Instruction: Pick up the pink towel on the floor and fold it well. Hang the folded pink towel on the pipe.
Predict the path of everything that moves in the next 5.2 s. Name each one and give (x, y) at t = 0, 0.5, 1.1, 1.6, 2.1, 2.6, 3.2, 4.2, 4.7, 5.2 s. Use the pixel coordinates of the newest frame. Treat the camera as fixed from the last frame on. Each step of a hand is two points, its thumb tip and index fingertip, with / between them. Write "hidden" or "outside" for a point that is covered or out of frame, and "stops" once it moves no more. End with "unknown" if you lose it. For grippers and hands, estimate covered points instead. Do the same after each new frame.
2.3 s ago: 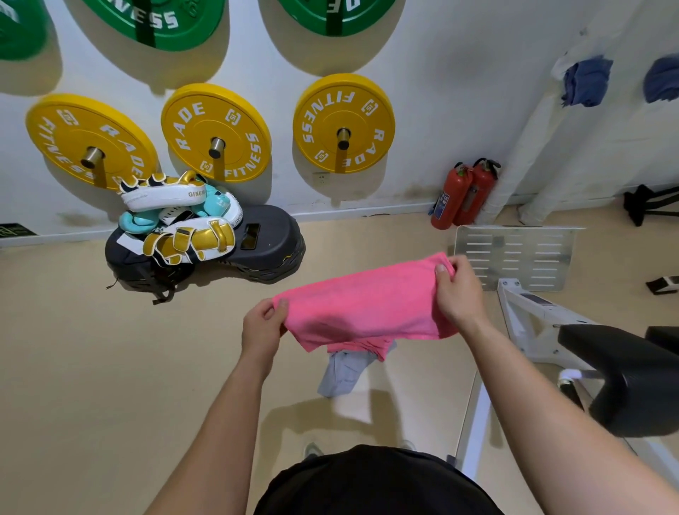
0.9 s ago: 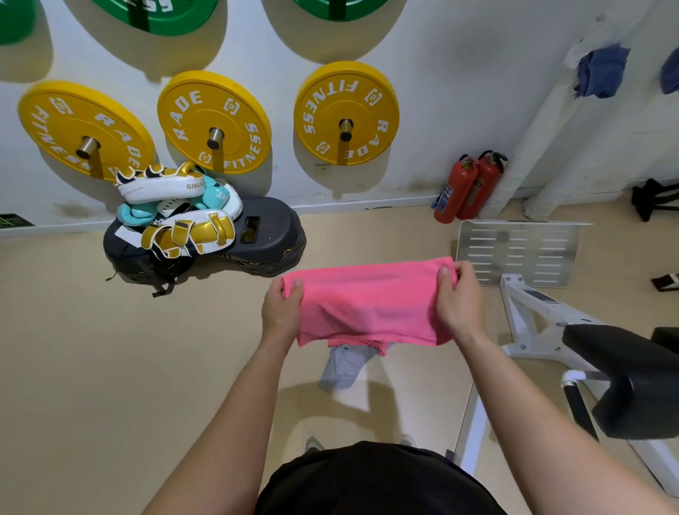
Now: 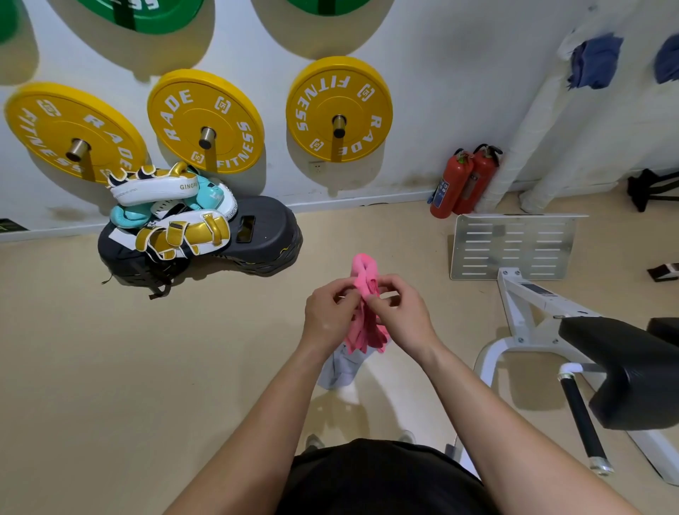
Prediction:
pink towel: (365, 297) (380, 314) (433, 311) (556, 221) (653, 21) outside outside outside outside outside
left hand: (359, 291)/(370, 285) (362, 313)/(342, 272) (405, 273)/(402, 275) (524, 189)/(516, 190) (629, 3)/(611, 15) outside outside outside outside outside
right hand: (366, 296)/(368, 289) (396, 292)/(388, 291) (446, 290)/(449, 283) (581, 188)/(575, 197) outside/(675, 6) outside outside outside outside outside

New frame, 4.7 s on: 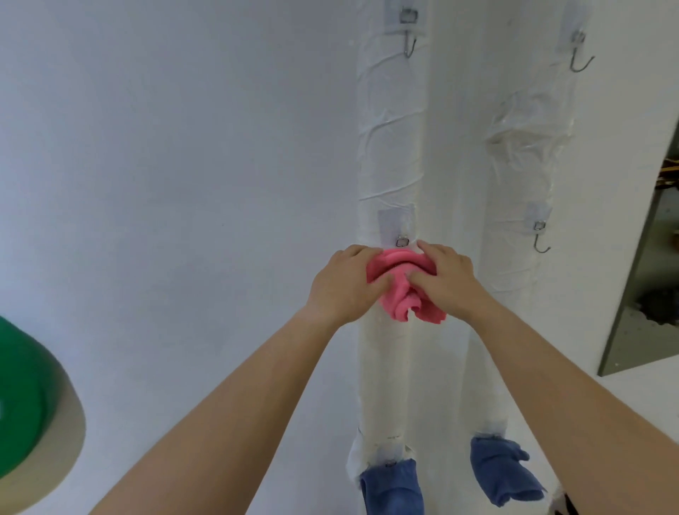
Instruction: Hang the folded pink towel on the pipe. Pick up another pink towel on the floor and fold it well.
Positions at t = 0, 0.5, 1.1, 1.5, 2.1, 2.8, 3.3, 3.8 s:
pink towel: (403, 284) (364, 309) hidden hidden hidden hidden hidden hidden
left hand: (391, 271)/(383, 247) (165, 412)/(172, 371) outside unknown
right hand: (411, 273)/(413, 246) (216, 375)/(236, 343) outside outside outside outside unknown

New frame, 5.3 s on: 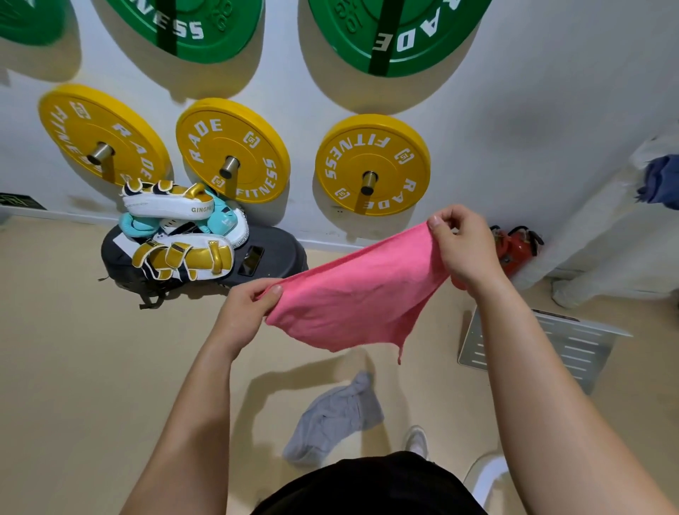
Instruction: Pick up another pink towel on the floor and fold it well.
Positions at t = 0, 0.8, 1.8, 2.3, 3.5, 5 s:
pink towel: (363, 296) (330, 322) (354, 303) (328, 372) (346, 308) (337, 382)
left hand: (279, 286)/(291, 280) (329, 261)/(336, 252) (310, 315)/(313, 323) (322, 318)/(322, 329) (256, 302)/(261, 299) (328, 329)/(336, 322)
right hand: (434, 215)/(430, 223) (332, 291)/(322, 266) (395, 189)/(391, 194) (324, 313)/(315, 313) (411, 246)/(411, 253) (335, 324)/(331, 325)

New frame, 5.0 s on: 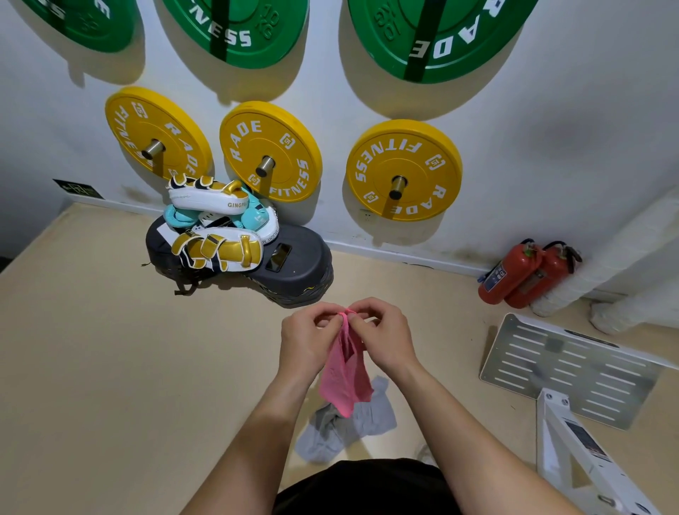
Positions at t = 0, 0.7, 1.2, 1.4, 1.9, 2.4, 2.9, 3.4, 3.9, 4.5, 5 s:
pink towel: (345, 367) (343, 354) (348, 346) (357, 331) (345, 328) (357, 311) (357, 325) (335, 328) (334, 307) (343, 343) (342, 339)
left hand: (341, 318)/(350, 312) (338, 315)/(342, 310) (333, 305)/(344, 299) (340, 308)/(344, 306) (330, 316)/(325, 315) (289, 349)/(299, 344) (292, 339)/(290, 335) (268, 301)/(277, 310) (263, 275)/(261, 284) (343, 306)/(346, 306) (341, 302)/(338, 307)
right hand: (349, 314)/(345, 315) (336, 317)/(336, 315) (347, 295)/(344, 299) (347, 284)/(343, 289) (370, 257)/(367, 263) (396, 243)/(393, 247) (416, 260)/(413, 266) (415, 286)/(408, 295) (420, 264)/(415, 268) (355, 308)/(353, 311) (356, 305)/(351, 308)

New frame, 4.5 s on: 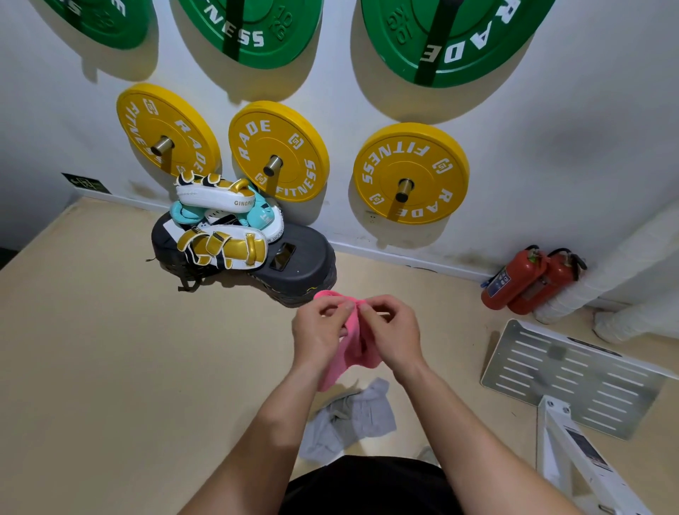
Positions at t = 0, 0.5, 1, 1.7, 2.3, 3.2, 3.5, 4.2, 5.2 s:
pink towel: (350, 342) (348, 337) (352, 339) (361, 318) (338, 326) (347, 323) (346, 332) (371, 280) (348, 334)
left hand: (350, 305)/(354, 305) (349, 301)/(346, 306) (349, 315)/(356, 303) (332, 317)/(335, 314) (303, 294)/(312, 288) (334, 297)/(335, 289) (358, 296)/(358, 287) (344, 328)/(336, 321) (327, 298)/(323, 312)
right hand: (363, 308)/(360, 310) (364, 304)/(359, 307) (355, 311)/(359, 306) (373, 286)/(371, 284) (373, 312)/(370, 312) (386, 300)/(382, 293) (362, 316)/(366, 302) (393, 200)/(392, 200) (373, 294)/(377, 309)

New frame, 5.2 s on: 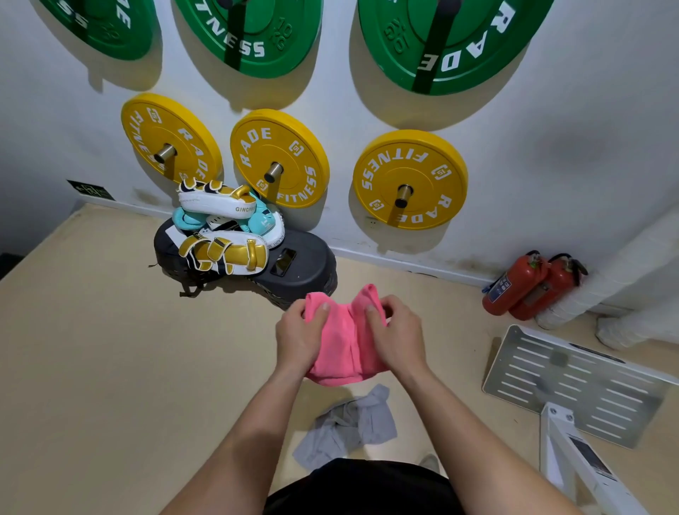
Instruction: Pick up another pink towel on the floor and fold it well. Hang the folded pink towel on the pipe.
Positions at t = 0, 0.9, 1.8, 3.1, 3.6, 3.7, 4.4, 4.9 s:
pink towel: (345, 340) (347, 334) (456, 322) outside outside outside outside outside
left hand: (323, 303)/(320, 317) (337, 324)/(356, 311) (444, 280)/(430, 285) outside outside outside outside outside
right hand: (369, 300)/(373, 314) (338, 330)/(350, 323) (494, 306)/(489, 315) outside outside outside outside outside

